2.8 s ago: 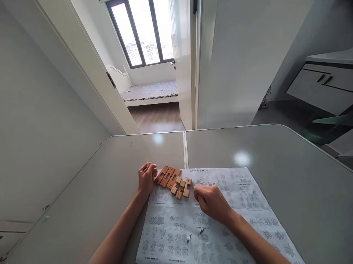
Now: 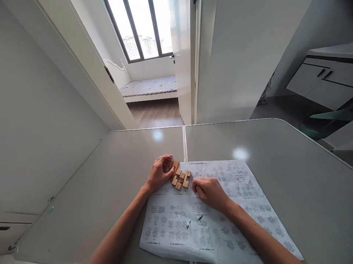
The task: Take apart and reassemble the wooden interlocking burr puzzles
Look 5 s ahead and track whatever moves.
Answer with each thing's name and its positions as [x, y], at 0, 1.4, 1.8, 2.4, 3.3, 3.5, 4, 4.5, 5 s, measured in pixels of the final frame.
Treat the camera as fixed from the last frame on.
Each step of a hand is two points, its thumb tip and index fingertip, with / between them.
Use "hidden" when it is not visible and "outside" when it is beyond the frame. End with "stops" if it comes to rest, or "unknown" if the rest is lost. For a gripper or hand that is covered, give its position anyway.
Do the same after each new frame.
reddish-brown notched wooden puzzle slats: [168, 166] [162, 164] stops
reddish-brown wooden slat with slot: [175, 168] [170, 167] [171, 168] [170, 167] [170, 167] stops
left hand: [173, 168]/[172, 160] [168, 165]/[160, 159] [168, 166]/[160, 159] [167, 165]/[162, 163] [168, 165]/[160, 167] [168, 165]/[161, 168] [166, 165]/[162, 166] stops

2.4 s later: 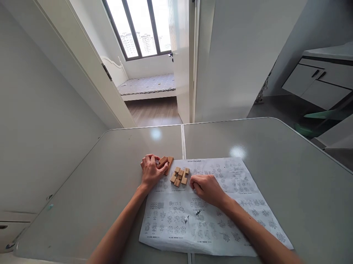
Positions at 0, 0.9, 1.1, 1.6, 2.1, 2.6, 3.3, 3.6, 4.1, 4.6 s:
left hand: [166, 163]/[160, 161] [166, 163]/[159, 165] [166, 163]/[159, 166] [164, 163]/[161, 164] [164, 162]/[160, 165] [163, 163]/[160, 164] [164, 163]/[159, 167] [164, 164]/[158, 169] stops

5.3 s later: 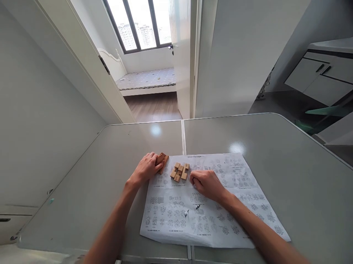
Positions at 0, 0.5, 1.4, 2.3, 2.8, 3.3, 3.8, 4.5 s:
reddish-brown notched wooden puzzle slats: [160, 158] [160, 160] [158, 160] [159, 161] [163, 162] [174, 168] [176, 171] [186, 185]
reddish-brown wooden slat with slot: [164, 164] [164, 165] [162, 167] [163, 167] [167, 169] [177, 175] [181, 177] [189, 194]
left hand: [163, 162]/[158, 166] [161, 164]/[155, 168] [160, 165]/[154, 168] [160, 165]/[156, 169] [162, 168]/[158, 169] [177, 172]/[168, 174] [181, 173]/[173, 177] [193, 189]/[185, 193]

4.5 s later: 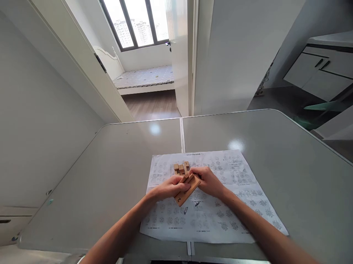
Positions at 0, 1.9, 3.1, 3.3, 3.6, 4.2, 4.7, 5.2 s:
reddish-brown notched wooden puzzle slats: [185, 183] [182, 179] [183, 182] [183, 182] [183, 183] [185, 179] [185, 178] [185, 176]
reddish-brown wooden slat with slot: [188, 191] [188, 186] [201, 171] [200, 169] [197, 168] [195, 161] stops
left hand: [191, 187]/[183, 191] [191, 178]/[189, 184] [191, 174]/[189, 184] [190, 175]/[194, 184] [190, 176]/[194, 183] [191, 175]/[197, 181] [191, 175]/[185, 186] [190, 173]/[184, 183]
right hand: [194, 178]/[195, 183] [190, 170]/[187, 171] [202, 159]/[201, 160] [204, 158]/[203, 159] [203, 159]/[201, 160] [202, 161]/[201, 161] [201, 163]/[198, 164] [201, 163]/[198, 164]

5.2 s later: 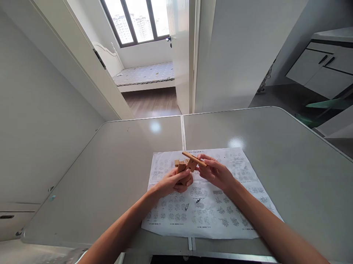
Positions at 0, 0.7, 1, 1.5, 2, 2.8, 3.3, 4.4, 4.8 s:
reddish-brown wooden slat with slot: [195, 159] [195, 160] [195, 160] [195, 161] [195, 161] [195, 163] stops
left hand: [191, 170]/[185, 180] [191, 171]/[184, 181] [191, 171]/[184, 182] [192, 172]/[183, 181] [191, 173]/[185, 182] [192, 174]/[188, 182] [193, 178]/[188, 184] stops
right hand: [202, 160]/[199, 161] [203, 159]/[199, 163] [203, 160]/[199, 162] [203, 164]/[190, 155] [203, 163]/[190, 156] [203, 167]/[189, 155] [204, 173]/[189, 160] [203, 168]/[192, 162] [202, 168]/[193, 162]

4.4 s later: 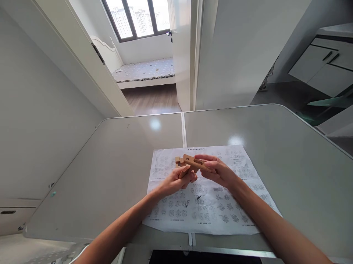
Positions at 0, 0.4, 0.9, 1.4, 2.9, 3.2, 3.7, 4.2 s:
reddish-brown wooden slat with slot: [197, 163] [197, 162] [204, 172] [203, 171] [202, 171] [202, 171] [202, 171] [208, 163]
left hand: [195, 173]/[189, 180] [196, 173]/[190, 178] [200, 179]/[191, 186] [200, 179]/[195, 187] [199, 178]/[196, 187] [199, 178]/[193, 185] [199, 179]/[192, 185] [197, 172]/[196, 178]
right hand: [203, 165]/[193, 159] [203, 165]/[193, 159] [199, 165]/[194, 170] [197, 164]/[197, 173] [198, 164]/[195, 174] [198, 164]/[196, 174] [198, 164]/[196, 174] [204, 153]/[199, 164]

